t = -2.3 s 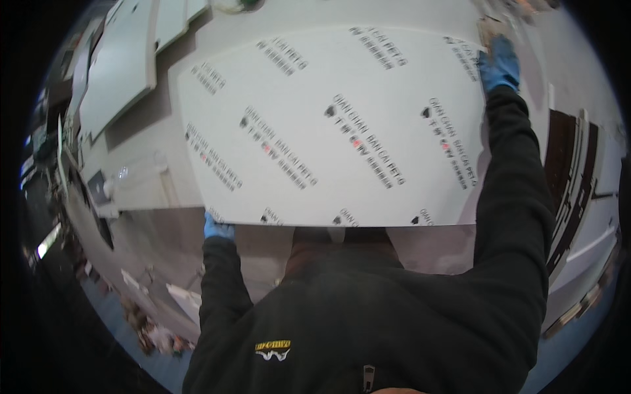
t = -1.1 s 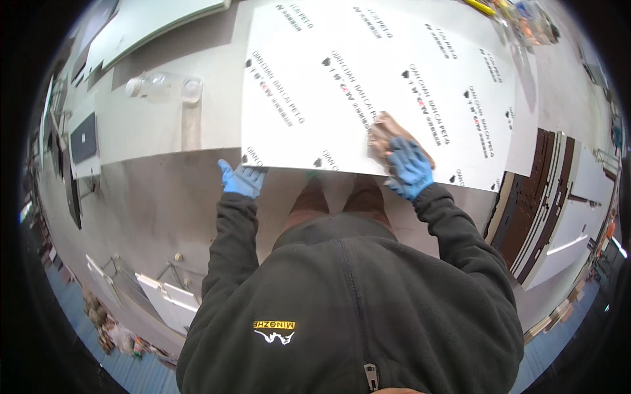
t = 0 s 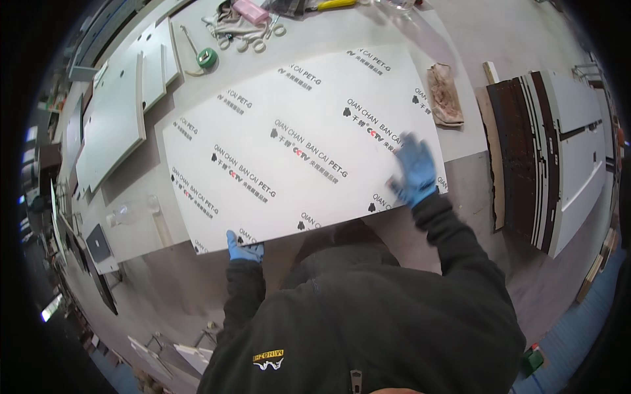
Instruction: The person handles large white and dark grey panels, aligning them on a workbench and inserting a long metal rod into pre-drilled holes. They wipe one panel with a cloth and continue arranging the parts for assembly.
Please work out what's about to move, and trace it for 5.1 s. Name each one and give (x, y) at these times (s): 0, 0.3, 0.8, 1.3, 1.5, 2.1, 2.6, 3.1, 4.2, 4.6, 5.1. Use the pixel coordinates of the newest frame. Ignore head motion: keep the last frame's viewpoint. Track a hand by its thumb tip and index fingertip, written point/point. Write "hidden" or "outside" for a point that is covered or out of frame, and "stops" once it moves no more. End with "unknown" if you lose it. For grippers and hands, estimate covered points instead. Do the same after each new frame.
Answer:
large white panel with printed film on one side: (301, 148) (303, 165) (233, 147) (233, 171) (244, 214) (251, 200) (250, 196) (572, 191) (554, 176) (551, 178) (545, 174)
left hand: (227, 229)/(242, 225) (202, 257)/(217, 249) (135, 299)/(130, 280) (127, 312)/(117, 276) (157, 361)/(145, 331) (243, 258)/(255, 235) (168, 232)/(186, 211) (299, 162)/(325, 111) (559, 124)/(550, 126) (560, 135)/(551, 132) (553, 135)/(543, 134)
right hand: (391, 176)/(399, 153) (393, 205)/(401, 182) (380, 68)/(415, 19) (375, 55)/outside (328, 114)/(330, 37) (268, 157)/(260, 78) (383, 318)/(513, 223) (603, 254)/(579, 250) (552, 231)/(541, 230) (545, 228)/(536, 225) (540, 224)/(530, 223)

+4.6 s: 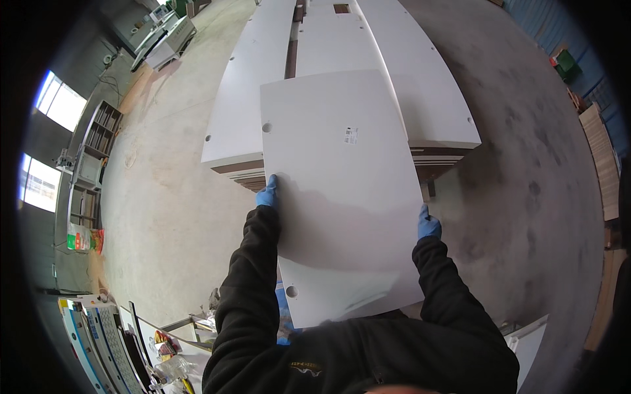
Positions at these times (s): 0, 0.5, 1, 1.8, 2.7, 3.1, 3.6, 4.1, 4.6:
large white panel with printed film on one side: (345, 197) (346, 188) (345, 182) (345, 183) (345, 153) (347, 148) (343, 117) (336, 98) (335, 85)
left hand: (275, 177)/(278, 187) (287, 167)/(290, 179) (288, 164)/(290, 178) (265, 273)/(287, 282) (267, 238)/(291, 248) (266, 227)/(290, 235) (274, 198)/(298, 195) (292, 175)/(303, 174) (289, 152)/(302, 153)
right hand: (425, 205)/(419, 216) (420, 204)/(415, 219) (421, 205)/(412, 205) (417, 208)/(414, 213) (417, 197)/(412, 202) (416, 233)/(398, 237) (404, 194)/(385, 200) (395, 163)/(383, 172) (392, 147)/(380, 159)

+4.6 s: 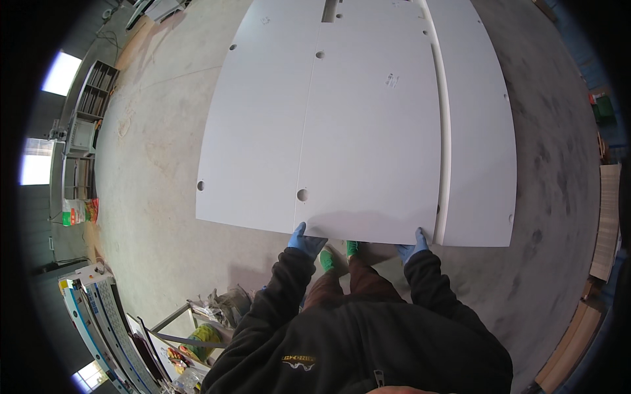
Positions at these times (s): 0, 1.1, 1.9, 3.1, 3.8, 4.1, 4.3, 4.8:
large white panel with printed film on one side: (375, 124) (368, 129) (368, 132) (372, 166) (371, 165) (371, 162) (374, 130) (374, 130)
left hand: (304, 222)/(318, 220) (310, 223)/(314, 232) (304, 230)/(308, 231) (317, 233)/(316, 189) (309, 240)/(298, 204) (297, 247)/(278, 225) (303, 246)/(285, 224) (306, 255)/(301, 235)
right hand: (421, 228)/(403, 230) (373, 243)/(375, 215) (368, 238)/(372, 213) (401, 241)/(411, 212) stops

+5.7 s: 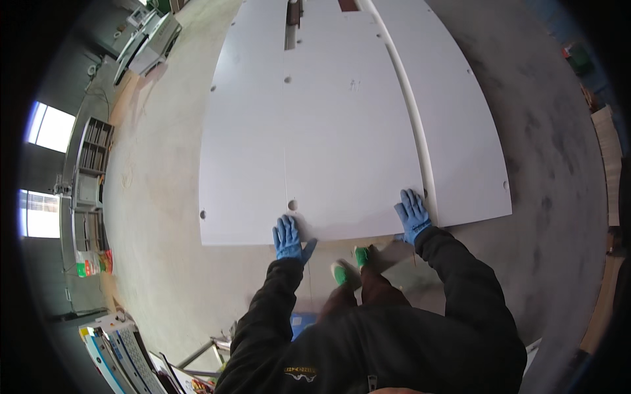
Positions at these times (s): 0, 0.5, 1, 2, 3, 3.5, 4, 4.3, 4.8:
left hand: (313, 241)/(290, 217) (315, 240)/(291, 215) (388, 318)/(393, 301) (467, 334)/(466, 326) outside outside outside outside outside
right hand: (397, 234)/(399, 205) (382, 287)/(396, 264) (404, 334)/(412, 327) (424, 392)/(417, 388) outside outside outside outside outside

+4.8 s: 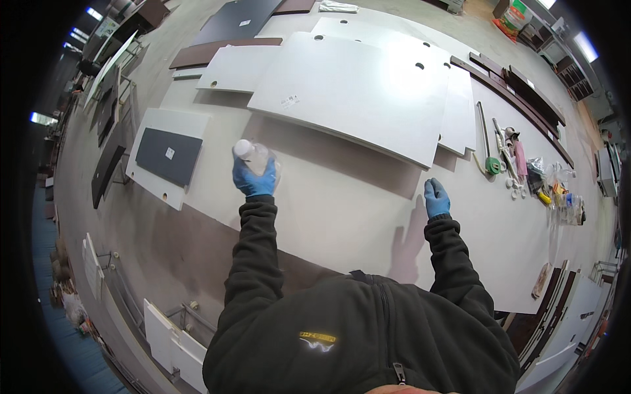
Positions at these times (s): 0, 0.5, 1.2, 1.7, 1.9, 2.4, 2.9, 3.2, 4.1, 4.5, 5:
left hand: (272, 158)/(249, 151) (258, 159)/(233, 150) (324, 173)/(303, 159) (316, 133)/(313, 138) (310, 127)/(313, 137) (319, 130)/(326, 139) (326, 125)/(336, 138) (327, 125)/(337, 131) (348, 108)/(349, 118) (428, 191)/(427, 170) (422, 326)/(425, 317)
right hand: (426, 184)/(430, 180) (427, 162)/(422, 167) (420, 162)/(416, 165) (420, 162)/(416, 164) (418, 162)/(416, 163) (471, 153)/(466, 159) (465, 144)/(462, 150) (466, 146)/(462, 151) (425, 233)/(442, 224) (443, 323)/(449, 334) (371, 334)/(368, 340)

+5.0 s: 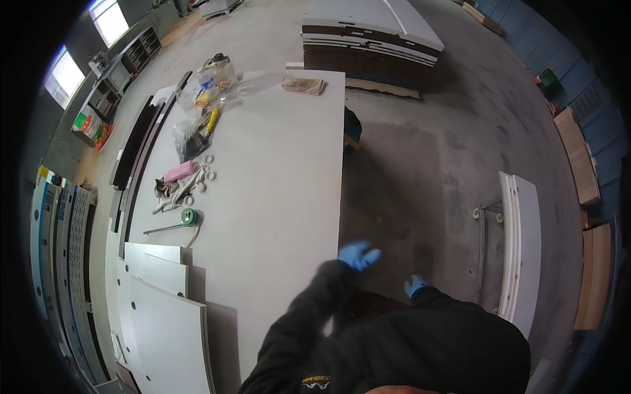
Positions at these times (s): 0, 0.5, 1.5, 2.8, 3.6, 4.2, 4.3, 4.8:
green tape measure: (189, 217) (189, 217) (189, 217) (225, 163) (453, 46) (491, 59) (492, 59) (489, 46)
left hand: (374, 254)/(366, 246) (319, 274)/(293, 256) (288, 260)/(264, 258) (228, 163)/(217, 149) (455, 54)/(453, 46) (489, 58)/(490, 65) (490, 62)/(491, 67) (486, 51)/(485, 55)
right hand: (404, 280)/(413, 275) (381, 275)/(386, 271) (368, 221)/(371, 221) (403, 193)/(404, 195) (448, 57)/(441, 57) (492, 59)/(492, 59) (495, 60)/(495, 60) (505, 52)/(503, 54)

